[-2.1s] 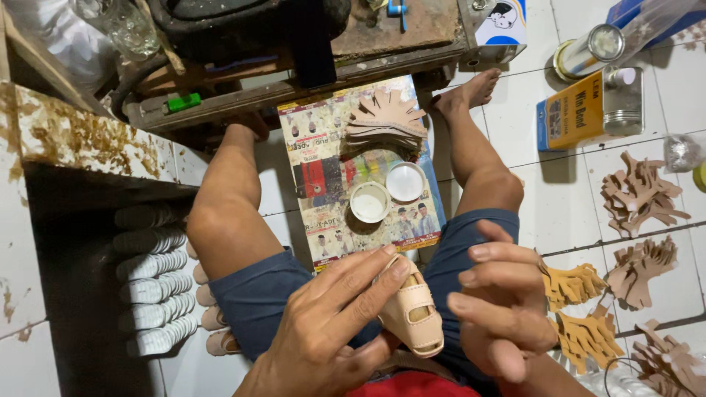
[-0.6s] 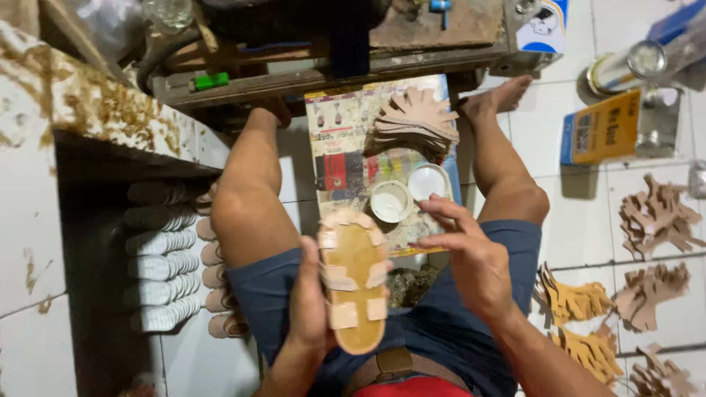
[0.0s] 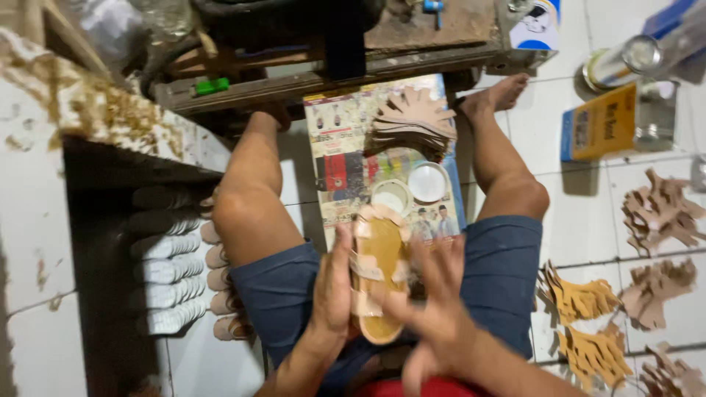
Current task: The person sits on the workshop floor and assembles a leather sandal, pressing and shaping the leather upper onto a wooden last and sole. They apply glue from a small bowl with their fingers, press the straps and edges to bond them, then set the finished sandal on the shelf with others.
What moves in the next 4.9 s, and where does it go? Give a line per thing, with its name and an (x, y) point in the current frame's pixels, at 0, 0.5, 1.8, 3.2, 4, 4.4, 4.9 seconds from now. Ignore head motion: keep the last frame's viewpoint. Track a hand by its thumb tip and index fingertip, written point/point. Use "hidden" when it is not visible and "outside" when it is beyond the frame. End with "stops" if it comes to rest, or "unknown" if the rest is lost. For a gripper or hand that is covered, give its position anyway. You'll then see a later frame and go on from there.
pink strapped sandal on wooden last: (379, 276) (366, 270) (335, 333) (370, 338) (361, 320) (279, 357) outside
left hand: (341, 234)/(388, 240) (318, 233)/(367, 231) (264, 335)/(320, 289) (416, 385)/(338, 291) (346, 369)/(337, 294) (203, 364)/(218, 287) (192, 368)/(178, 318)
right hand: (416, 387)/(383, 285) outside/(375, 304) outside/(314, 337) (498, 381)/(411, 345) (497, 313)/(416, 244) outside/(286, 277) outside

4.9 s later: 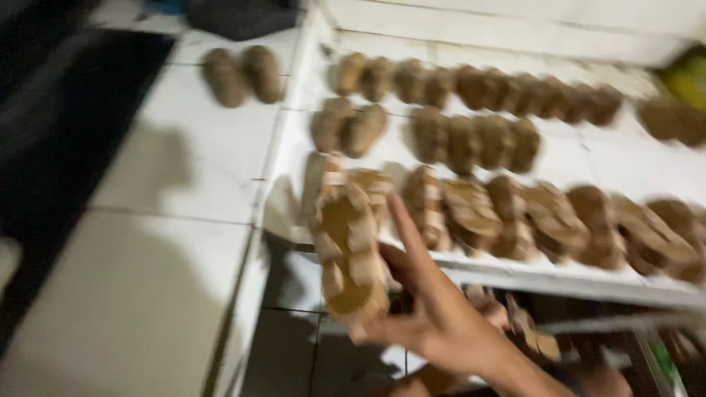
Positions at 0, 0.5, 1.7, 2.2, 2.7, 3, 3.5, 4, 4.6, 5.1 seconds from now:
pink strapped sandal on wooden last: (351, 256) (205, 177) hidden hidden hidden hidden hidden hidden hidden hidden
pink strapped sandal on wooden last: hidden hidden (500, 311) (501, 300) (547, 346) outside outside outside outside outside
left hand: (467, 318)/(496, 309) (485, 322)/(495, 307) outside/(651, 387) (624, 355)/(596, 342) (566, 373)/(562, 331) outside outside outside outside outside
right hand: (364, 327)/(404, 205) (210, 235)/(213, 111) outside outside outside outside outside outside outside outside

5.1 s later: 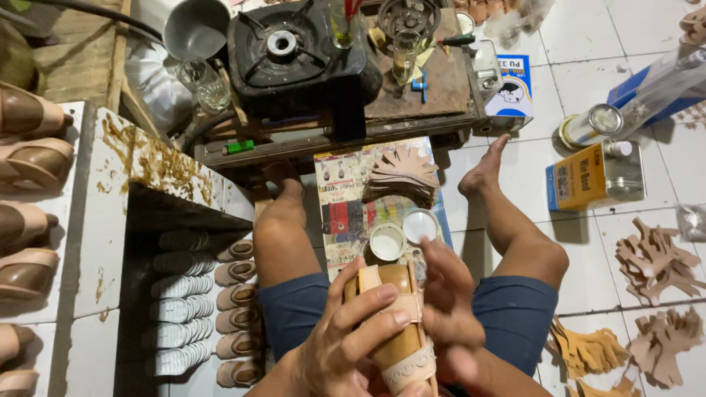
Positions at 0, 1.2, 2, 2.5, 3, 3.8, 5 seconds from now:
pink strapped sandal on wooden last: (393, 326) (388, 316) (391, 314) (390, 309) (389, 298) (331, 305) (402, 299)
left hand: (415, 392)/(403, 351) (425, 353)/(415, 362) (418, 335)/(409, 346) (413, 331)/(406, 337) (401, 311)/(399, 302) (355, 318)/(315, 301) (401, 311)/(394, 263)
right hand: (486, 365)/(427, 310) (462, 376)/(418, 316) (479, 393)/(428, 329) (475, 387)/(417, 321) (490, 379)/(420, 325) (397, 262)/(409, 256) (427, 303)/(401, 275)

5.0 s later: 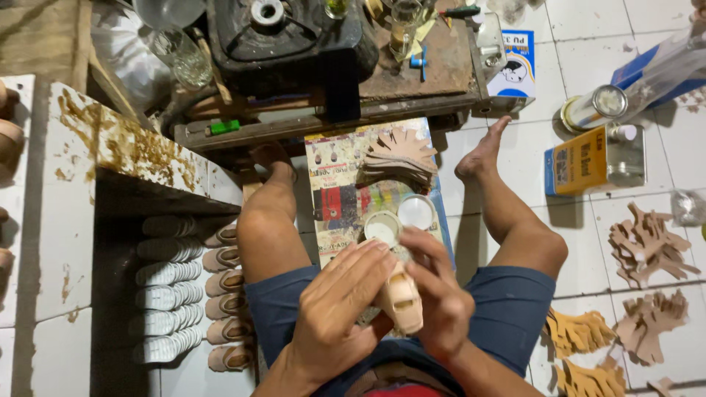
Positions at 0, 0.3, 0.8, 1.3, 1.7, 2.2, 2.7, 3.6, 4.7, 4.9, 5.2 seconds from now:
pink strapped sandal on wooden last: (398, 296) (403, 299) (399, 298) (399, 297) (402, 310) (349, 291) (362, 303) (401, 317) (398, 293) (395, 290) (392, 286)
left hand: (397, 307)/(390, 259) (404, 319)/(398, 254) (416, 343)/(399, 250) (418, 345)/(396, 252) (420, 347)/(415, 271) (344, 287)/(355, 251) (373, 317)/(356, 249) (412, 323)/(405, 257) (397, 269)/(408, 250) (392, 261)/(408, 248) (389, 252)/(409, 254)
right hand: (423, 299)/(397, 269) (473, 340)/(424, 290) (462, 348)/(427, 295) (450, 326)/(413, 279) (454, 336)/(421, 281) (380, 256)/(385, 238) (406, 249)/(396, 252) (461, 322)/(423, 270) (467, 342)/(418, 293) (468, 384)/(422, 314) (454, 381)/(420, 310)

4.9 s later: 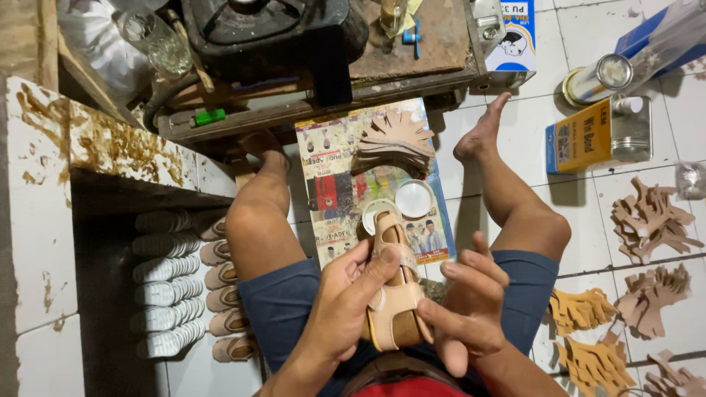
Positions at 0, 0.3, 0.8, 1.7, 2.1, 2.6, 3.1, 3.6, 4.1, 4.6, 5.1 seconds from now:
pink strapped sandal on wooden last: (394, 282) (391, 278) (394, 279) (394, 284) (376, 278) (335, 277) (379, 279) (385, 286) (394, 304) (400, 315) (408, 317)
left hand: (390, 253)/(406, 238) (386, 244)/(408, 244) (383, 246)/(405, 244) (379, 240)/(413, 249) (370, 267)/(371, 226) (308, 256)/(333, 240) (370, 260)/(380, 226) (382, 263)/(385, 224) (398, 294)/(390, 239) (415, 325)/(392, 242) (429, 355)/(391, 249)
right hand: (471, 376)/(422, 305) (457, 373)/(421, 301) (451, 336)/(410, 286) outside/(418, 324) (457, 298)/(411, 278) (389, 242)/(392, 225) (454, 333)/(408, 291) (448, 343)/(402, 294) (448, 334)/(408, 281) (457, 324)/(418, 267) (501, 353)/(442, 295)

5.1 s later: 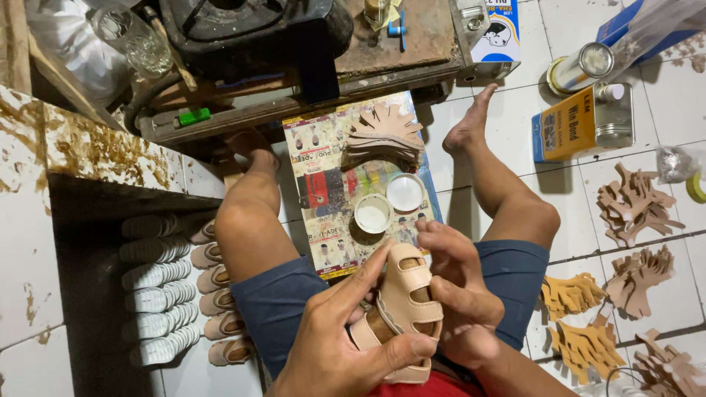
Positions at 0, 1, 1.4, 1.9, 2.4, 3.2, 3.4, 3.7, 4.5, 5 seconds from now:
pink strapped sandal on wooden last: (405, 310) (416, 310) (417, 317) (415, 312) (412, 314) (302, 292) (306, 290) (379, 292) (351, 263) (376, 284)
left hand: (427, 347)/(385, 243) (425, 360)/(404, 261) (394, 346)/(413, 280) (393, 334)/(410, 279) (412, 336)/(428, 315) (240, 269)/(309, 245) (249, 262)/(317, 242) (334, 245)/(387, 245) (311, 230)/(353, 227) (329, 244)/(381, 249)
right hand: (497, 341)/(437, 286) (509, 366)/(451, 300) (493, 364)/(435, 296) (492, 353)/(440, 300) (493, 358)/(430, 302) (372, 232)/(370, 207) (396, 233)/(398, 227) (439, 267)/(396, 252) (419, 378)/(366, 307) (474, 299)/(407, 268)

